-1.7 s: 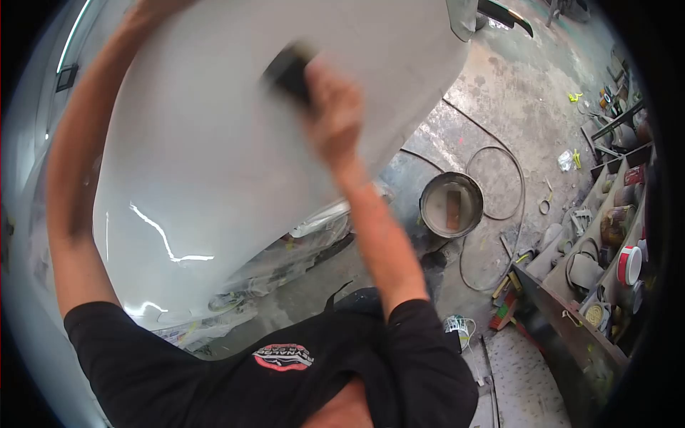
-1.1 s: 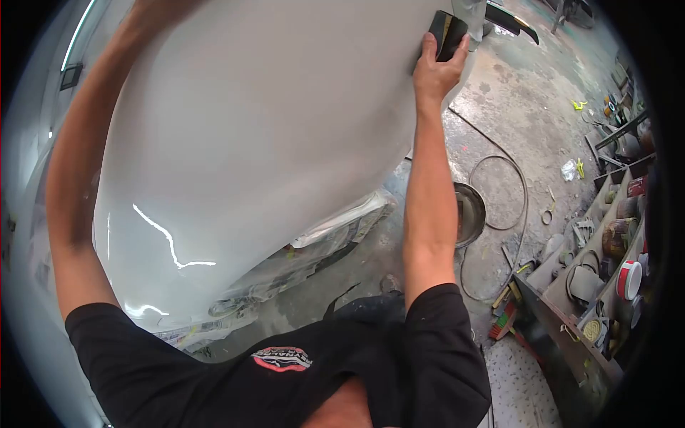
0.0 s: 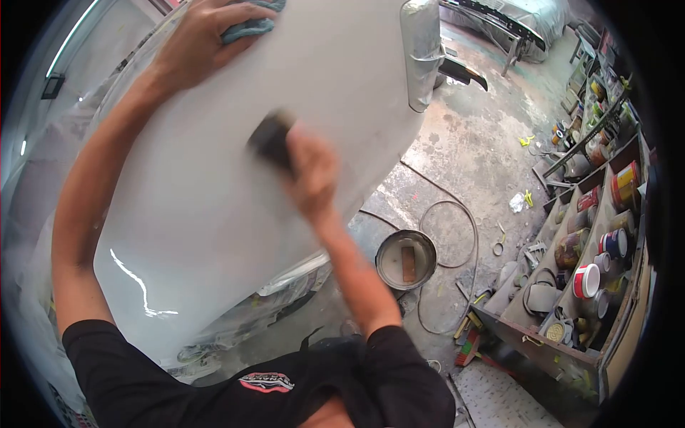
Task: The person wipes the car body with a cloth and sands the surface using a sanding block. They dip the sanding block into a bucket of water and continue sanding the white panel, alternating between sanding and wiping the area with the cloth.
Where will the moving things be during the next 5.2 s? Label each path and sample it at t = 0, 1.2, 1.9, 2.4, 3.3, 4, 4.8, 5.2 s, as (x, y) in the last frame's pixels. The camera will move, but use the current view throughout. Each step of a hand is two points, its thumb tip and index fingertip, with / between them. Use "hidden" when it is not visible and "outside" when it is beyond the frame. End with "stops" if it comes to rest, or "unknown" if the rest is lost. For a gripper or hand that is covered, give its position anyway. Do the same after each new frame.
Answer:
black and yellow sanding block: (274, 140) (331, 270) (288, 255) (287, 255) (301, 245) (336, 223) (288, 246) (278, 249)
blue-green cloth: (250, 21) (115, 334) (142, 197) hidden hidden hidden (150, 199) (143, 187)
left hand: (259, 32)/(270, 18) (136, 329)/(118, 325) (140, 186)/(163, 172) (167, 183)/(184, 161) (161, 191)/(175, 167) (167, 190)/(181, 166) (164, 197)/(175, 170) (163, 199)/(173, 171)
right hand: (287, 158)/(290, 132) (329, 280)/(336, 258) (273, 260)/(305, 251) (270, 260)/(305, 250) (288, 251)/(320, 240) (323, 225)/(349, 220) (274, 252)/(309, 240) (269, 253)/(305, 240)

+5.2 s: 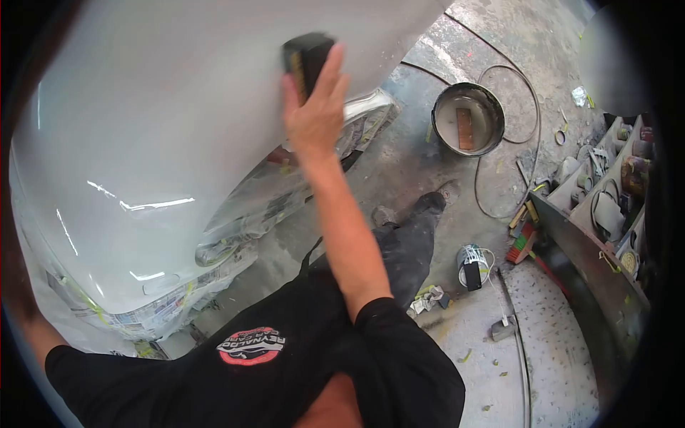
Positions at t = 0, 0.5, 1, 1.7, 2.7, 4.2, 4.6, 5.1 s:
black and yellow sanding block: (307, 62) (377, 44) (397, 36) (335, 63) (393, 22) (332, 61) (351, 53) (349, 66)
right hand: (293, 71)/(353, 44) (355, 47)/(404, 39) (380, 37)/(423, 32) (314, 74)/(368, 52) (375, 20)/(419, 22) (311, 67)/(363, 46) (332, 56)/(382, 41) (337, 67)/(382, 46)

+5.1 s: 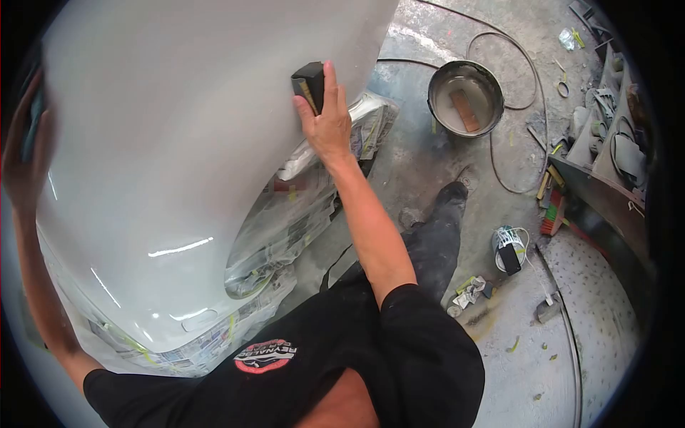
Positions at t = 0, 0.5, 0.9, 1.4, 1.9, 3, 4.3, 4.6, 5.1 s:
black and yellow sanding block: (309, 86) (346, 46) (312, 87) (361, 44) (292, 87) (340, 50) (566, 204) (570, 167) (583, 93)
blue-green cloth: (32, 120) (25, 126) (28, 112) (27, 121) (40, 105) (43, 101) (102, 42) outside outside
right hand: (299, 91)/(334, 56) (331, 53)/(363, 28) (300, 98)/(334, 64) (347, 46)/(382, 29) (278, 94)/(316, 60) (323, 46)/(362, 35) (558, 201)/(570, 206) (562, 166)/(577, 168) (575, 79)/(584, 78)

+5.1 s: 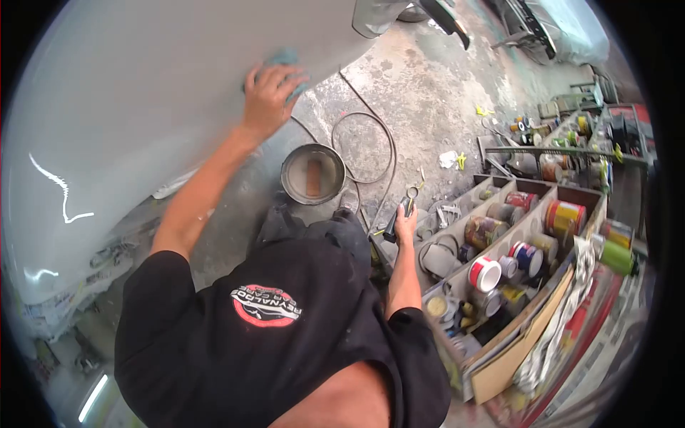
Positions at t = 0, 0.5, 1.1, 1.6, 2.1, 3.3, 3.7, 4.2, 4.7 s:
black and yellow sanding block: (402, 214) (427, 240) (415, 192) (336, 160) (315, 177) hidden hidden hidden (291, 173)
blue-green cloth: (278, 75) (317, 162) (322, 171) (322, 171) hidden hidden hidden hidden hidden
left hand: (294, 88)/(305, 75) (338, 167)/(323, 148) (341, 252)/(337, 255) (340, 225)/(337, 231) (296, 194)/(286, 206) (267, 165)/(268, 165) (270, 171)/(268, 169) (277, 168)/(274, 167) (271, 170)/(268, 167)
right hand: (399, 204)/(414, 204) (421, 230)/(433, 226) (408, 182)/(417, 175) (330, 160)/(330, 148) (312, 183)/(310, 168) (292, 183)/(283, 173) (297, 183)/(295, 166) (298, 182)/(301, 168) (293, 179)/(289, 165)

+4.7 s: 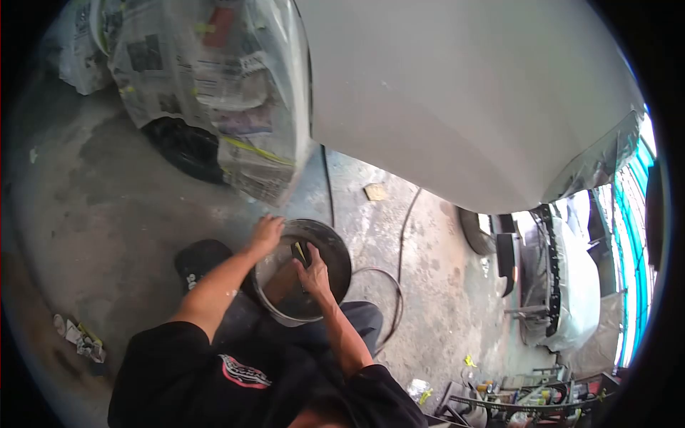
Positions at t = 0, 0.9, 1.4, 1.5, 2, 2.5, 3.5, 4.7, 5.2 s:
black and yellow sanding block: (302, 255) outside outside outside (336, 26) (354, 60) (356, 31) (334, 2) (370, 40)
right hand: (297, 261)/(311, 244) outside outside (370, 9)/outside (360, 32)/(308, 16) (353, 57)/(310, 41) (364, 38)/(312, 20) (363, 10)/outside (392, 49)/(347, 27)

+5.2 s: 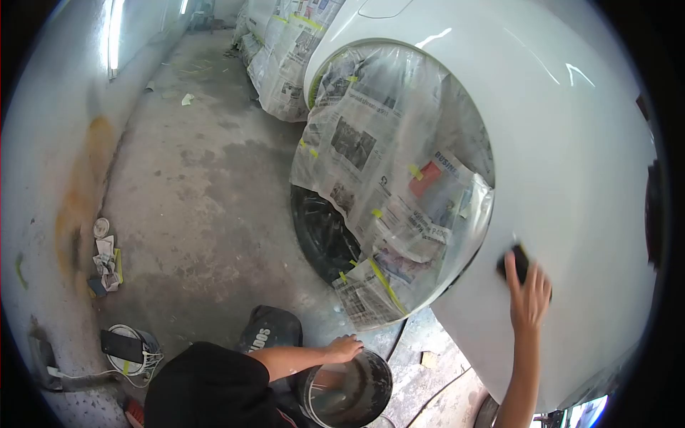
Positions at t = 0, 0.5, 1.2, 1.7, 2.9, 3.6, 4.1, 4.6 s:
black and yellow sanding block: (518, 267) (520, 303) (534, 210) (533, 180) (541, 280) (597, 215) (582, 195) hidden
right hand: (525, 277)/(512, 254) (528, 305)/(516, 286) (535, 217)/(523, 194) (537, 187)/(523, 161) (542, 277)/(553, 260) (588, 222)/(608, 199) (578, 193)/(592, 162) (558, 161)/(563, 126)

